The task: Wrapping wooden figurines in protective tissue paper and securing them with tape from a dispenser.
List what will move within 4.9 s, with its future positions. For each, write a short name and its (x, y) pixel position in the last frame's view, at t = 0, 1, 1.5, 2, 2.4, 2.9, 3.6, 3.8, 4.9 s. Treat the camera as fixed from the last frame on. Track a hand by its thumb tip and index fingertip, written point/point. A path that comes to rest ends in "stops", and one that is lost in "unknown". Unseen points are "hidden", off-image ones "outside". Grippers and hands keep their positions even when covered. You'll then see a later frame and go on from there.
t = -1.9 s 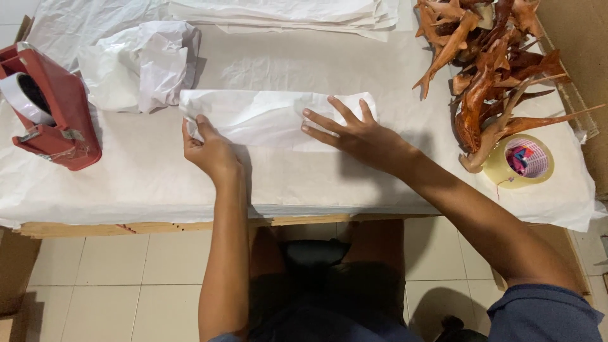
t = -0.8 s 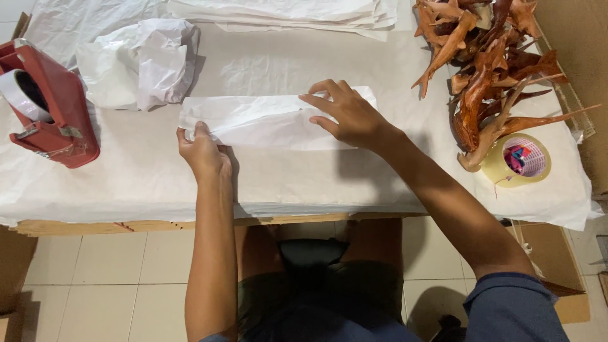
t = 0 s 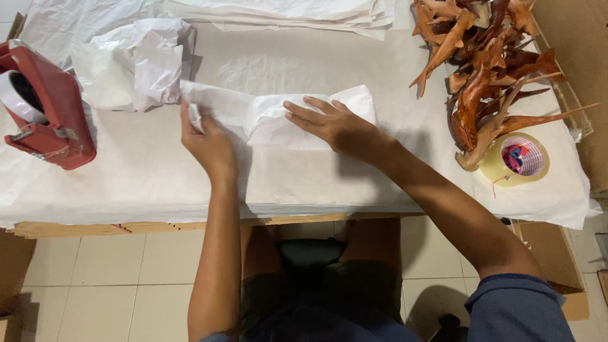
white tissue paper sheet: (280, 120) (321, 112) (324, 112) (320, 116) (320, 118) (322, 119) (319, 118) (320, 117) (324, 122)
left hand: (207, 111)/(187, 95) (319, 139)/(325, 102) (317, 135)/(321, 103) (306, 126)/(320, 98) (316, 130)/(322, 105) (296, 121)/(314, 100) (304, 128)/(315, 101) (302, 127)/(313, 97) (309, 137)/(316, 100)
right hand: (326, 127)/(292, 120) (339, 154)/(335, 159) (346, 141)/(359, 87) (356, 122)/(352, 91) (366, 120)/(368, 87) (373, 121)/(384, 96) (351, 138)/(335, 119) (357, 132)/(355, 99) (381, 112)/(378, 112)

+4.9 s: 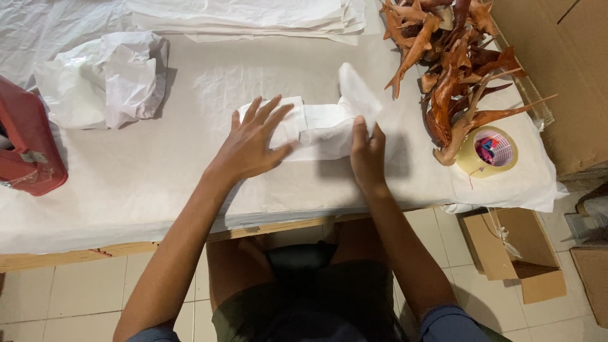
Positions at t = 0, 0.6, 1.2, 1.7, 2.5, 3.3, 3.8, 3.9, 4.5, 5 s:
white tissue paper sheet: (304, 128) (288, 129) (283, 131) (297, 119) (291, 114) (282, 110) (281, 103) stops
left hand: (290, 145)/(295, 108) (202, 140)/(162, 123) (215, 148)/(199, 132) (252, 135)/(264, 124) (255, 142)/(265, 121) (244, 119)/(253, 103) (288, 142)/(293, 120) (289, 141)/(293, 120) (296, 140)/(296, 114) (277, 132)/(281, 122)
right hand: (358, 116)/(355, 116) (387, 127)/(390, 114) (316, 132)/(314, 107) (336, 164)/(328, 165) (335, 165)/(325, 161) (327, 100)/(327, 107) (340, 96)/(333, 87) (367, 96)/(362, 85) (387, 119)/(432, 108) (291, 84)/(286, 61)

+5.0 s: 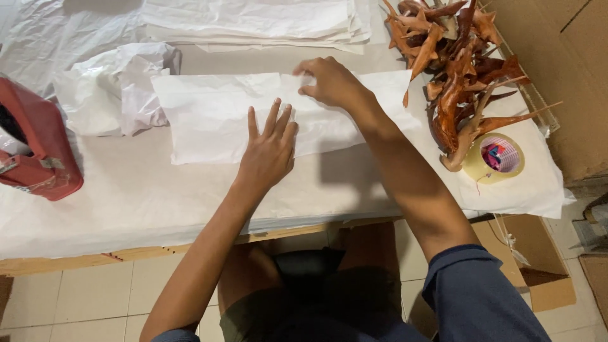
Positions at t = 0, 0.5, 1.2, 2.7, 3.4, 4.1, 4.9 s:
white tissue paper sheet: (287, 112) (290, 133) (293, 135) (285, 137) (269, 137) (257, 137) (251, 137)
left hand: (287, 140)/(291, 129) (280, 134)/(277, 105) (269, 148)/(273, 139) (282, 156)/(309, 133) (282, 151)/(289, 139) (277, 159)/(281, 143) (209, 142)/(202, 147)
right hand: (301, 93)/(296, 71) (310, 129)/(305, 129) (319, 143)/(313, 141) (335, 120)/(341, 112) (320, 148)/(301, 120) (310, 138)/(292, 114) (303, 132)/(283, 115)

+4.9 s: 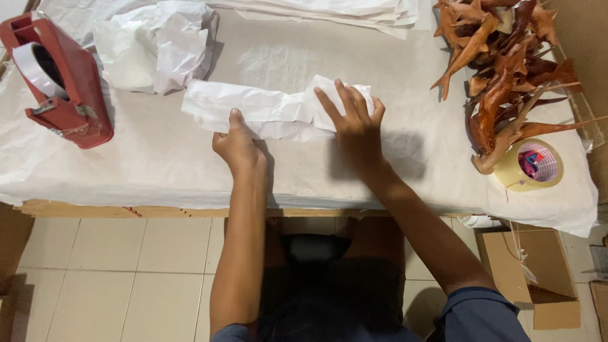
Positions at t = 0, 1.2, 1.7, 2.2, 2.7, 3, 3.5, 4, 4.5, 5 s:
white tissue paper sheet: (280, 111) (311, 109) (319, 102) (323, 103) (321, 104) (323, 103) (344, 104) (344, 107) (331, 114) (332, 115)
left hand: (238, 111)/(229, 116) (270, 122)/(274, 74) (296, 131)/(307, 85) (305, 128)/(325, 99) (321, 135)/(316, 80) (316, 131)/(328, 95) (330, 129)/(347, 103) (345, 138)/(347, 106) (316, 114)/(326, 107) (314, 107)/(332, 103)
right hand: (333, 113)/(316, 93) (323, 118)/(302, 106) (340, 109)/(329, 87) (345, 112)/(338, 76) (332, 117)/(322, 95) (343, 117)/(331, 95) (338, 136)/(347, 98) (362, 102)/(352, 95) (354, 130)/(349, 115) (336, 145)/(330, 121)

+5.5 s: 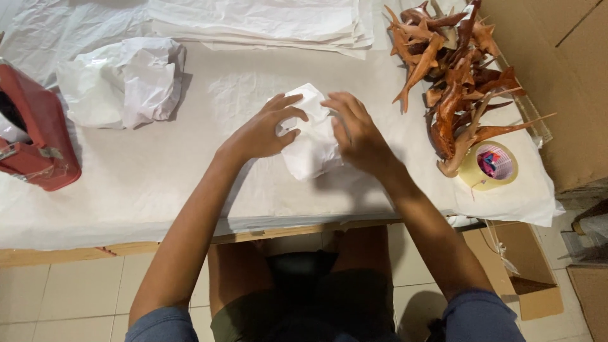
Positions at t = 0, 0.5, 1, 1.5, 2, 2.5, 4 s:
white tissue paper sheet: (310, 133) (319, 138) (319, 135) (313, 134) (298, 138) (292, 143) (292, 139)
left hand: (295, 134)/(308, 120) (306, 136)/(317, 127) (336, 149)/(318, 131) (323, 156)/(321, 118) (278, 156)/(282, 144) (280, 156)/(286, 138) (290, 156)/(292, 143)
right hand: (335, 121)/(321, 106) (332, 123)/(314, 119) (342, 120)/(314, 119) (317, 113)/(305, 104) (314, 143)/(319, 130) (305, 151)/(298, 135) (321, 138)/(316, 116)

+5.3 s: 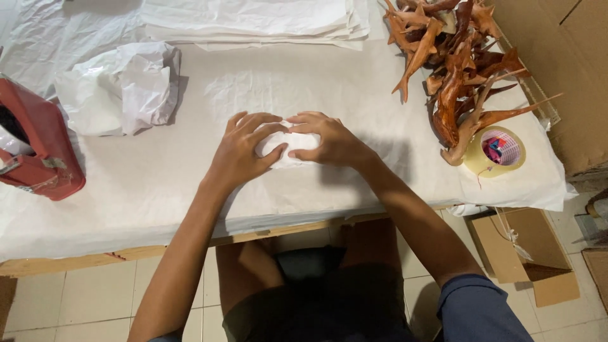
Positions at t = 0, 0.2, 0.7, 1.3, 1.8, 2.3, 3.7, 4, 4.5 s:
white tissue paper sheet: (288, 144) (285, 145) (282, 145) (267, 140) (271, 136) (286, 142) (281, 144) stops
left hand: (283, 147)/(285, 131) (280, 147)/(283, 132) (276, 143)/(278, 133) (268, 144)/(269, 126) (271, 143)/(271, 128) (274, 144)/(274, 130) (268, 144)/(272, 131) stops
right hand: (291, 156)/(286, 133) (290, 158)/(286, 134) (290, 154)/(292, 131) (274, 153)/(274, 131) (269, 150)/(268, 114) (8, 164)/(27, 168) outside outside outside/(12, 209)

